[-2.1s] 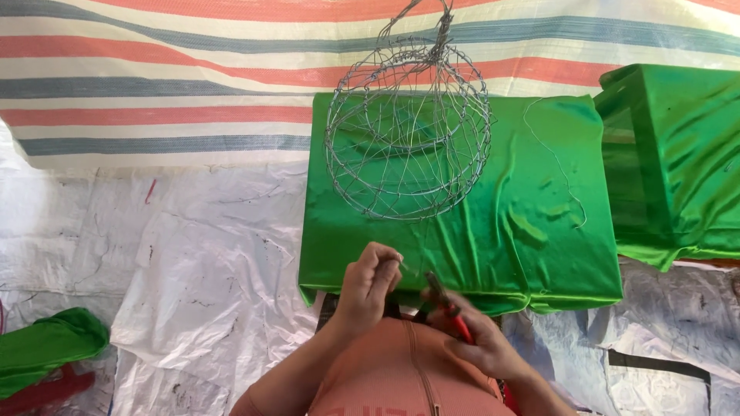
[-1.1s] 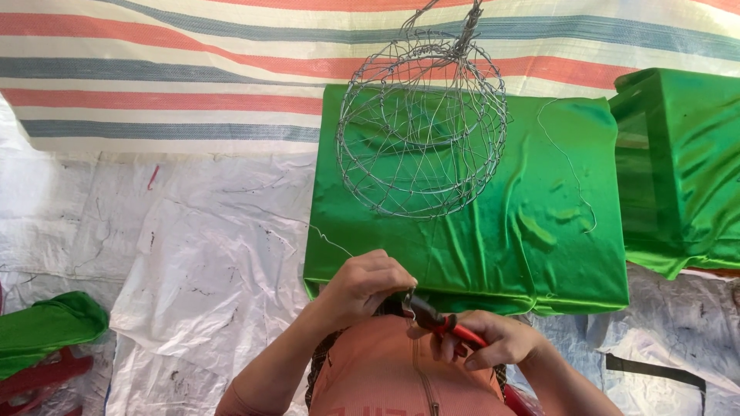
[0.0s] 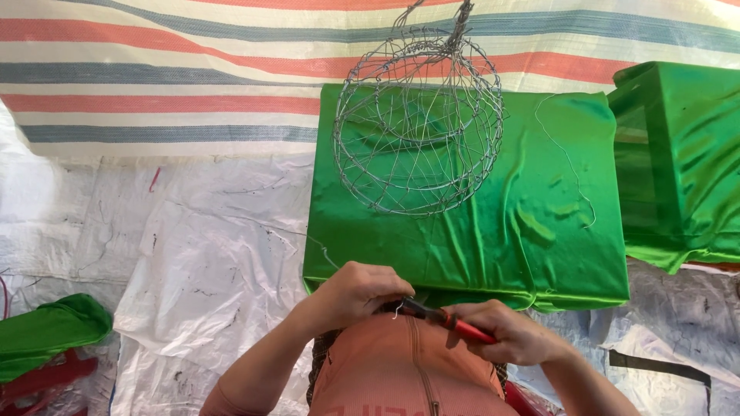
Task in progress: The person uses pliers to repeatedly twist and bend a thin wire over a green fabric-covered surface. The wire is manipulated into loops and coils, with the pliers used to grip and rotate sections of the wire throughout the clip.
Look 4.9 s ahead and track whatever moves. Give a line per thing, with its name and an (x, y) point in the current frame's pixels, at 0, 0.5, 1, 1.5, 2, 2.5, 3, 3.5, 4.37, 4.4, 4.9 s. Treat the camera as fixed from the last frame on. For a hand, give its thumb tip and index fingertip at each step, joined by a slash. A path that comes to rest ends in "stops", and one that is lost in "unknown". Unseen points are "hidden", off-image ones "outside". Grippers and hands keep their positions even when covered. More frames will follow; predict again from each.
red-handled pliers: (446, 319) (453, 314) (448, 301) (441, 272) (451, 303) (433, 307) (436, 307) (440, 301) (448, 301) (448, 301) (444, 308)
thin wire with kinked end: (321, 247) (311, 258) (316, 281) (333, 286) (330, 289) (298, 283) (297, 283) (301, 284) (315, 297) stops
left hand: (403, 298)/(411, 295) (395, 291)/(396, 286) (395, 279)/(401, 278) (399, 277)/(403, 291) (385, 272)/(394, 277) (400, 288)/(408, 287) (400, 290)/(408, 294) (400, 285)/(406, 288) (407, 285)/(417, 281) (408, 285)/(418, 282) (414, 290)/(426, 288)
right hand: (470, 345)/(453, 350) (472, 342)/(458, 337) (468, 323)/(449, 319) (465, 281)/(468, 279) (466, 339)/(433, 313) (450, 361)/(427, 349) (450, 356)/(440, 348) (442, 327)/(427, 326) (444, 331)/(426, 309) (444, 332)/(427, 309) (443, 321)/(434, 323)

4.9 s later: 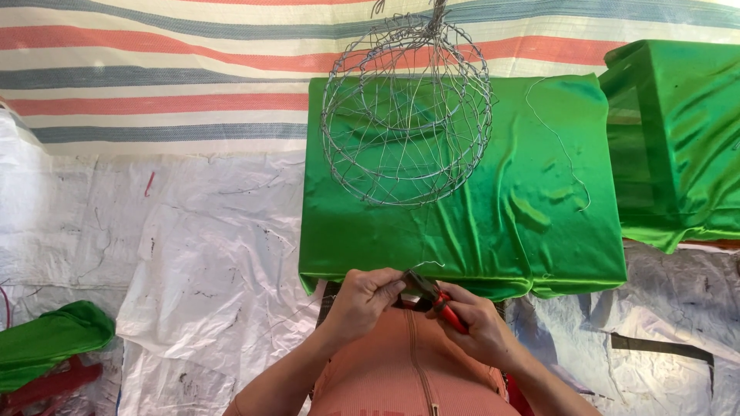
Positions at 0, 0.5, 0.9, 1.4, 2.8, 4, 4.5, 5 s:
left hand: (407, 284)/(420, 283) (404, 277)/(413, 273) (401, 274)/(402, 260) (401, 277)/(403, 266) (402, 280)/(411, 277) (402, 279)/(410, 277) (403, 275)/(403, 268) (404, 275)/(412, 272)
right hand: (439, 315)/(430, 317) (437, 328)/(422, 308) (429, 327)/(420, 308) (427, 333)/(415, 318) (427, 346)/(418, 338) (429, 336)/(420, 323) (433, 341)/(422, 330) (430, 328)/(423, 318)

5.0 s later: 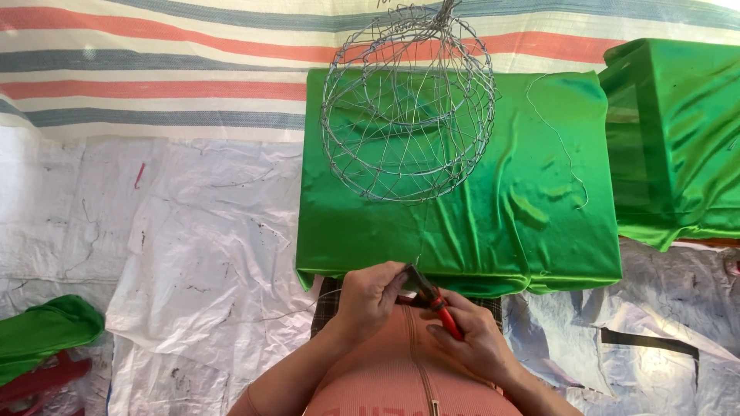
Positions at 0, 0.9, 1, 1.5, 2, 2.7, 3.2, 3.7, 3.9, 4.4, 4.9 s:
red-handled pliers: (436, 300) (447, 306) (446, 306) (448, 293) (450, 289) (445, 294) (447, 308) (444, 323) (444, 326) (449, 331) (459, 321)
thin wire with kinked end: (317, 298) (314, 306) (315, 306) (310, 309) (324, 313) (324, 310) (407, 297) (408, 311) (411, 316) (419, 324) (430, 311)
left hand: (406, 274)/(414, 272) (411, 285)/(418, 293) (411, 284)/(419, 289) (407, 276)/(412, 279) (411, 279)/(418, 262) (407, 270)/(411, 266) (408, 290)/(411, 295) (401, 318)/(406, 325) (404, 322)/(410, 331) (410, 325)/(415, 340) (423, 310)/(428, 324)
right hand: (431, 328)/(424, 317) (446, 340)/(438, 338) (442, 335)/(432, 320) (437, 322)/(439, 294) (441, 312)/(447, 300) (434, 322)/(444, 306) (443, 345)/(434, 317) (440, 357)/(426, 336) (439, 357)/(431, 340) (440, 352)/(446, 344) (451, 350)/(446, 334)

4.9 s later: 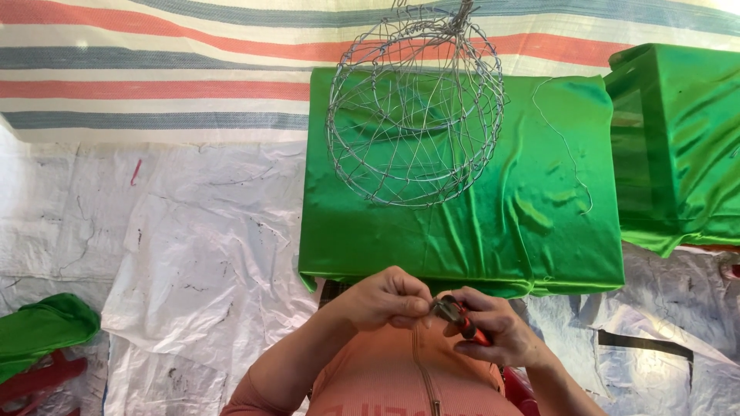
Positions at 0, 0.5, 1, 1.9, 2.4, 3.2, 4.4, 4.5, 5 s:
red-handled pliers: (460, 318) (460, 316) (476, 297) (463, 296) (459, 301) (458, 297) (456, 272) (454, 273) (496, 271)
thin wire with kinked end: (431, 307) (429, 301) (439, 268) (425, 284) (429, 288) (445, 269) (428, 252) (424, 252) (446, 248)
left hand: (425, 307)/(429, 320) (426, 298)/(427, 316) (423, 282)/(434, 287) (411, 285)/(423, 291) (419, 298)/(433, 300) (421, 290)/(433, 286) (415, 267)/(424, 264) (412, 267)/(423, 267) (399, 316)/(407, 311)
right hand: (451, 347)/(447, 331) (454, 346)/(451, 336) (462, 319)/(459, 306) (450, 324)/(449, 295) (449, 327)/(451, 309) (446, 325)/(445, 307) (450, 303)/(446, 289) (448, 305)/(446, 293) (483, 302)/(476, 297)

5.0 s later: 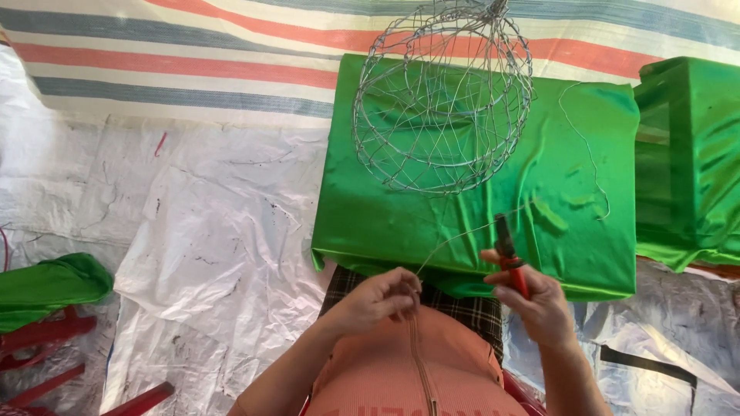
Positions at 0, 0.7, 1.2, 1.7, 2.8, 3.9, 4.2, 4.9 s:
red-handled pliers: (509, 260) (443, 295) (449, 298) (433, 294) (439, 287) (445, 294) (452, 293) (446, 297)
thin wire with kinked end: (460, 235) (475, 236) (488, 228) (497, 244) (486, 218) (500, 259) (468, 304) (478, 337)
left hand: (410, 298)/(419, 294) (405, 281)/(414, 290) (411, 277)/(416, 291) (395, 263)/(401, 253) (403, 260)/(409, 247) (402, 248)/(405, 238) (402, 253)/(414, 246) (409, 264)/(420, 255)
right hand: (494, 289)/(487, 284) (446, 330)/(432, 312) (442, 326)/(437, 308) (422, 319)/(421, 299) (428, 311)/(428, 294) (442, 327)/(429, 312) (474, 328)/(450, 329) (469, 324)/(455, 337)

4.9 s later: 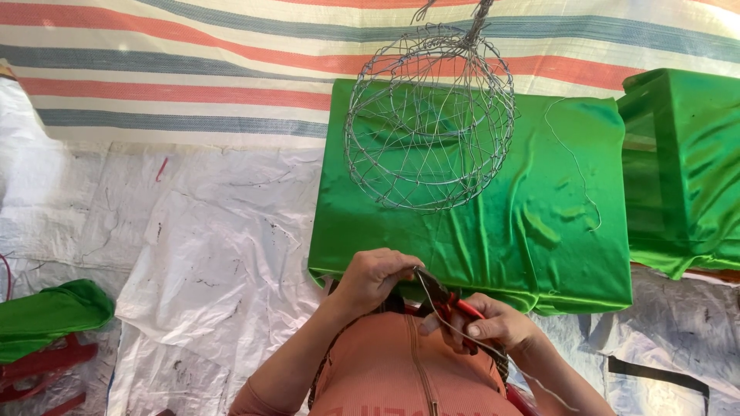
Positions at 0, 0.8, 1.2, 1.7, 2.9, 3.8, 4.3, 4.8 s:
red-handled pliers: (449, 304) (446, 294) (456, 252) (455, 267) (456, 272) (404, 247) (441, 251) (444, 255)
thin wire with kinked end: (480, 344) (411, 335) (454, 300) (418, 327) (392, 338) (342, 254) (314, 207) (362, 198)
thin wire strand: hidden hidden hidden (304, 228) (321, 244) (301, 298) (288, 332) (290, 299)
left hand: (412, 271)/(422, 263) (403, 265)/(404, 269) (393, 231)/(396, 216) (392, 222)/(397, 219) (404, 250)/(389, 262) (393, 271)/(394, 233) (350, 263)/(378, 219) (399, 236)/(390, 234)
right hand: (471, 331)/(458, 345) (443, 323)/(430, 310) (448, 291)/(460, 300) (464, 308)/(453, 310) (468, 297)/(473, 295) (408, 265)/(416, 263) (452, 263)/(467, 249) (448, 290)/(441, 266)

